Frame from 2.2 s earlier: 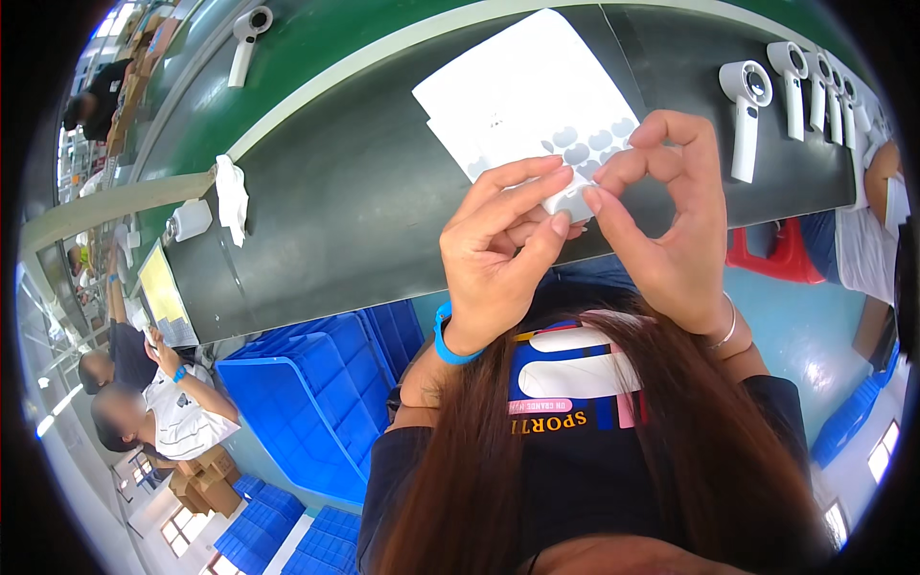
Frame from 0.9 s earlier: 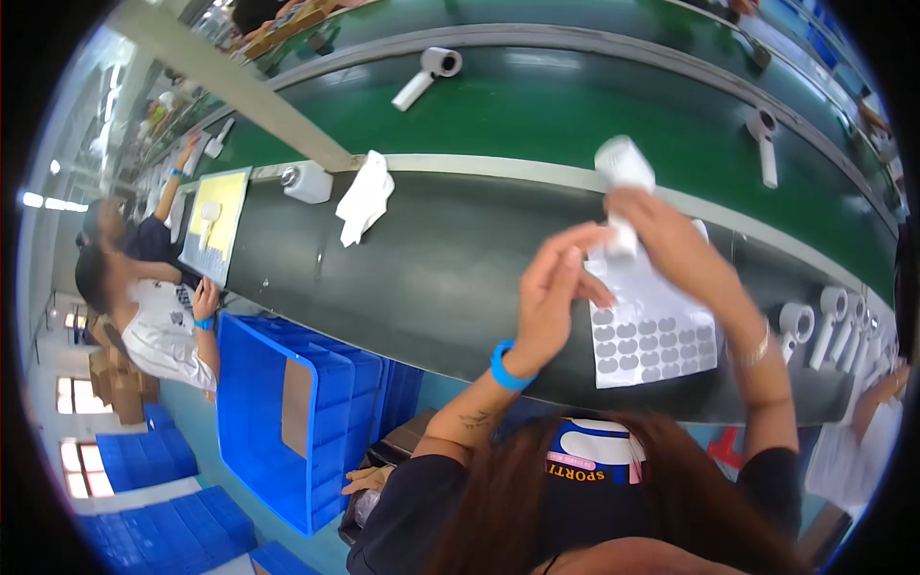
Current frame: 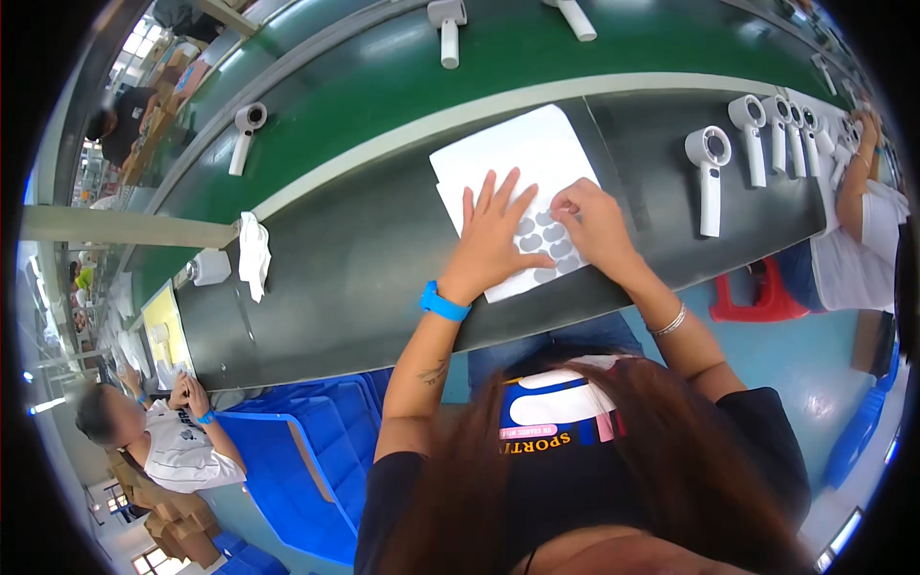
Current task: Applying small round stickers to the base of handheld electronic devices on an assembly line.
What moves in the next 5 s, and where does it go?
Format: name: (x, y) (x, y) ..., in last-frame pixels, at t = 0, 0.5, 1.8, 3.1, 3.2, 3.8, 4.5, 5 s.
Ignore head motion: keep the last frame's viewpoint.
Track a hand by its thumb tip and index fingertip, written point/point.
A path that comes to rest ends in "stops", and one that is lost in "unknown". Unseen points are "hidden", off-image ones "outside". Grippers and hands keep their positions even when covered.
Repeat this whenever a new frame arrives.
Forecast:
white handheld fan: (572, 14) (572, 14) (572, 14) (548, 249) (549, 251) (560, 256) stops
gray oval sticker: (546, 218) (545, 222) (560, 9) (585, 248) (583, 248) (559, 257) (555, 260) (555, 262)
left hand: (545, 265)/(529, 189) (547, 271)/(534, 195) (555, 270)/(537, 193) (534, 264)/(539, 226) (534, 266)/(539, 227) (552, 282)/(545, 231) unknown
right hand: (559, 212)/(559, 205) (553, 217)/(557, 213) (547, 49)/(562, 22) (601, 248)/(607, 232) (599, 250)/(604, 233) (581, 254)/(595, 206) (576, 254)/(598, 214) (575, 260)/(599, 215)

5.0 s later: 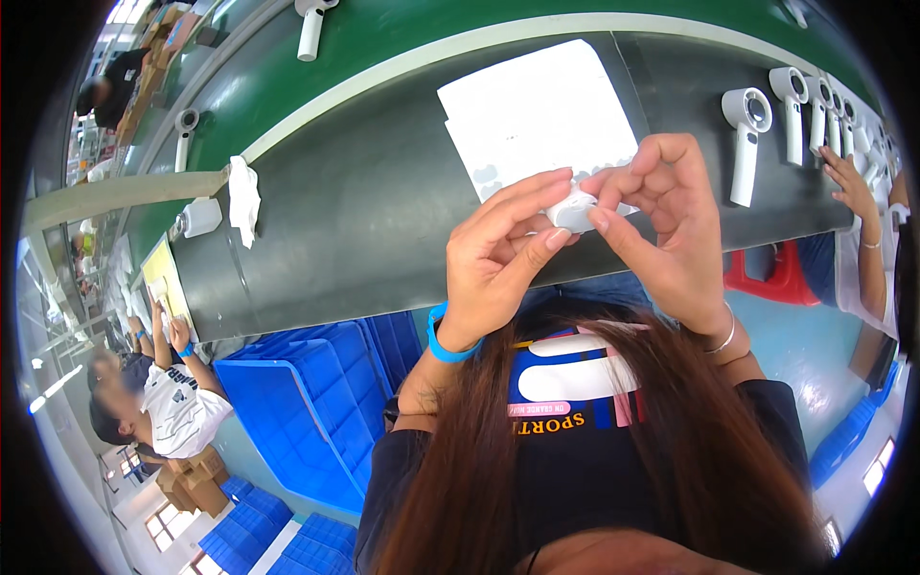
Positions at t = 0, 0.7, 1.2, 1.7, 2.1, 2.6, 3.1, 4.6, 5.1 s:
white handheld fan: (572, 208) (567, 210) (574, 212) (556, 212) (512, 217) (505, 200) outside outside outside
white sheet of gray stickers: (539, 129) (539, 129) (539, 129) (539, 129) (539, 129) (539, 129) (539, 129) (226, 318) (511, 106)
gray oval sticker: (574, 217) (569, 218) (578, 219) (564, 218) (520, 216) (512, 201) hidden hidden hidden
left hand: (561, 233)/(565, 185) (560, 229)/(563, 186) (564, 224)/(567, 193) (548, 225)/(551, 193) (506, 216)/(502, 195) (531, 213)/(503, 186) (472, 158)/(459, 104) (227, 387)/(214, 356) (438, 162)/(382, 108)
right hand: (598, 217)/(631, 168) (592, 219)/(621, 168) (602, 214)/(638, 161) (627, 187)/(639, 136) (543, 216)/(494, 183) (526, 202)/(499, 168) (527, 16)/(480, 8) unknown

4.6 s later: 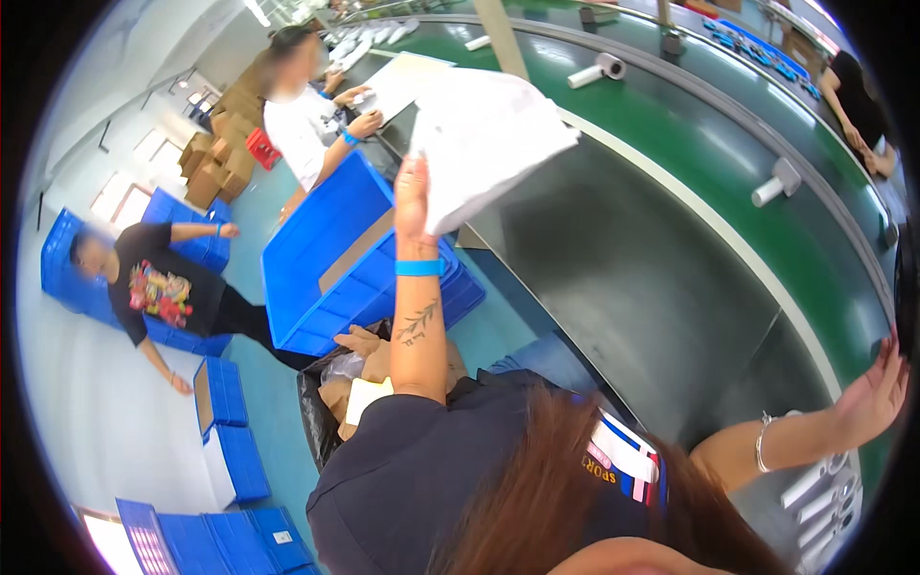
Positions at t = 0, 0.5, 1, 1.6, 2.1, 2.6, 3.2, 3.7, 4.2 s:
white handheld fan: (883, 331) (883, 331) (883, 331) (883, 331) (883, 331) (883, 331) (883, 331) (869, 285) (730, 205)
white sheet of gray stickers: (486, 141) (708, 268) (703, 295) (686, 290) stops
gray oval sticker: hidden hidden hidden hidden hidden (649, 274) (764, 258) hidden hidden
left hand: (416, 156)/(432, 140) (649, 247)/(664, 194) (637, 297)/(642, 248) (640, 293)/(650, 246) (636, 316)/(658, 258) (630, 315)/(655, 261) (627, 316)/(651, 263) (622, 318)/(647, 275) (655, 282)/(677, 244)

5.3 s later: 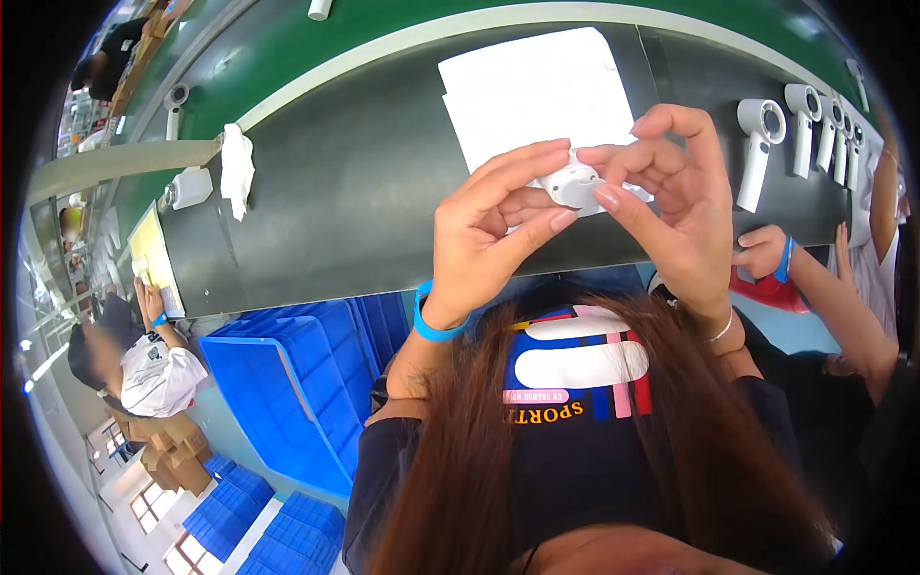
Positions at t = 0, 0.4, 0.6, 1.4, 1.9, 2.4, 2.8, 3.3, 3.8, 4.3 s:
white handheld fan: (572, 184) (568, 182) (567, 183) (582, 173) (589, 176) (591, 171) (587, 178) (554, 192) (536, 197) (431, 214)
gray oval sticker: (578, 191) (576, 190) (576, 192) (578, 192) (580, 194) (579, 194) (577, 197) (565, 202) (565, 206) (509, 198)
left hand: (562, 217)/(562, 155) (560, 214)/(565, 156) (561, 212)/(566, 156) (557, 206)/(565, 155) (558, 207)/(566, 157) (558, 209)/(566, 161) (560, 210)/(568, 169) (546, 209)/(553, 172) (549, 215)/(553, 179) (480, 193)/(487, 169)
right hand: (603, 195)/(635, 127) (601, 193)/(639, 131) (599, 195)/(635, 133) (598, 191)/(637, 137) (600, 192)/(638, 138) (597, 193)/(640, 141) (596, 194)/(637, 144) (597, 200)/(617, 150) (598, 202)/(607, 171) (528, 192)/(488, 151)

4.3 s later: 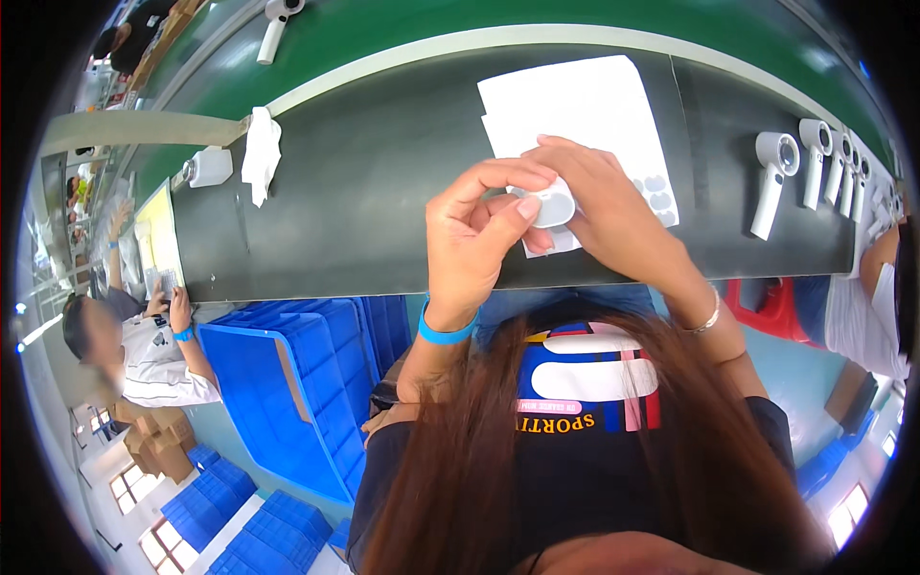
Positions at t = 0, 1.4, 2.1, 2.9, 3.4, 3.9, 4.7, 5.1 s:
white handheld fan: (548, 203) outside outside stops
white handheld fan: (773, 177) (773, 177) (773, 177) (773, 177) (773, 177) (781, 182) (615, 195) (627, 191)
gray oval sticker: hidden hidden (572, 180) (572, 180) (575, 173) (592, 170) (640, 164) (643, 203)
left hand: (530, 200)/(539, 178) (482, 148)/(493, 128) (572, 228)/(559, 153) (566, 225)/(549, 150) (563, 225)/(547, 150) (540, 196)/(537, 151) (591, 203)/(594, 136) (600, 220)/(605, 160)
right hand: (565, 205)/(533, 162) outside (586, 182)/(586, 169) (584, 177)/(589, 168) (582, 179)/(585, 166) (752, 218)/(795, 221) (649, 199)/(698, 123) (665, 202)/(700, 136)

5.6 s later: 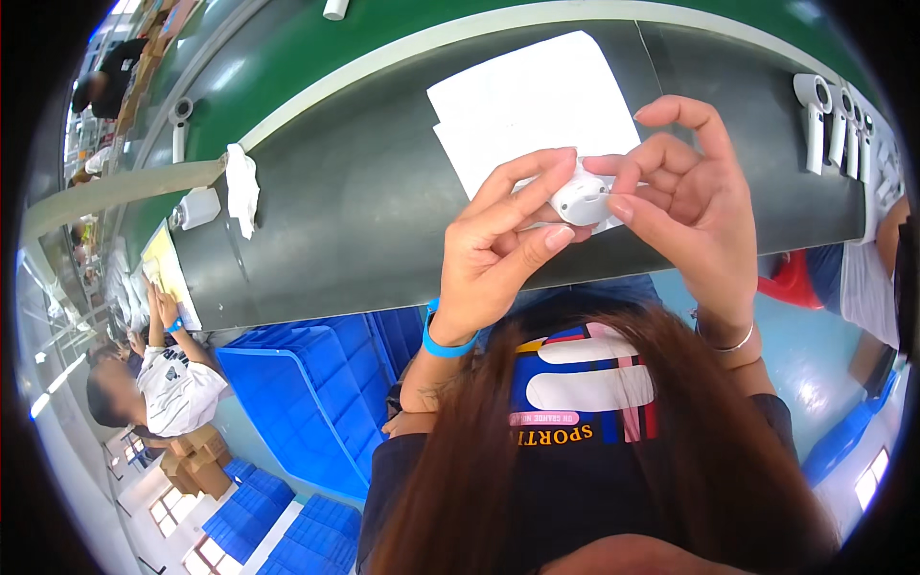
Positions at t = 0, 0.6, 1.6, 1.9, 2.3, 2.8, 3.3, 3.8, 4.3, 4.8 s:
white handheld fan: (581, 197) (591, 199) (591, 205) (590, 208) (595, 212) (539, 206) (495, 156) outside outside outside
gray oval sticker: (588, 208) (594, 207) (593, 213) (591, 216) (595, 220) (546, 205) hidden hidden hidden hidden
left hand: (568, 233)/(572, 161) (572, 223)/(588, 167) (569, 228)/(589, 173) (569, 230)/(589, 175) (574, 230)/(590, 175) (529, 210)/(542, 169) (501, 156)/(499, 140) (450, 173)/(443, 148) (529, 232)/(498, 164) (529, 229)/(497, 163)
right hand: (622, 202)/(639, 112) (627, 199)/(641, 116) (620, 203)/(644, 127) (617, 204)/(646, 128) (620, 211)/(648, 132) (582, 202)/(553, 141) (547, 139)/(495, 115) outside (537, 182)/(537, 169) (538, 176)/(539, 167)

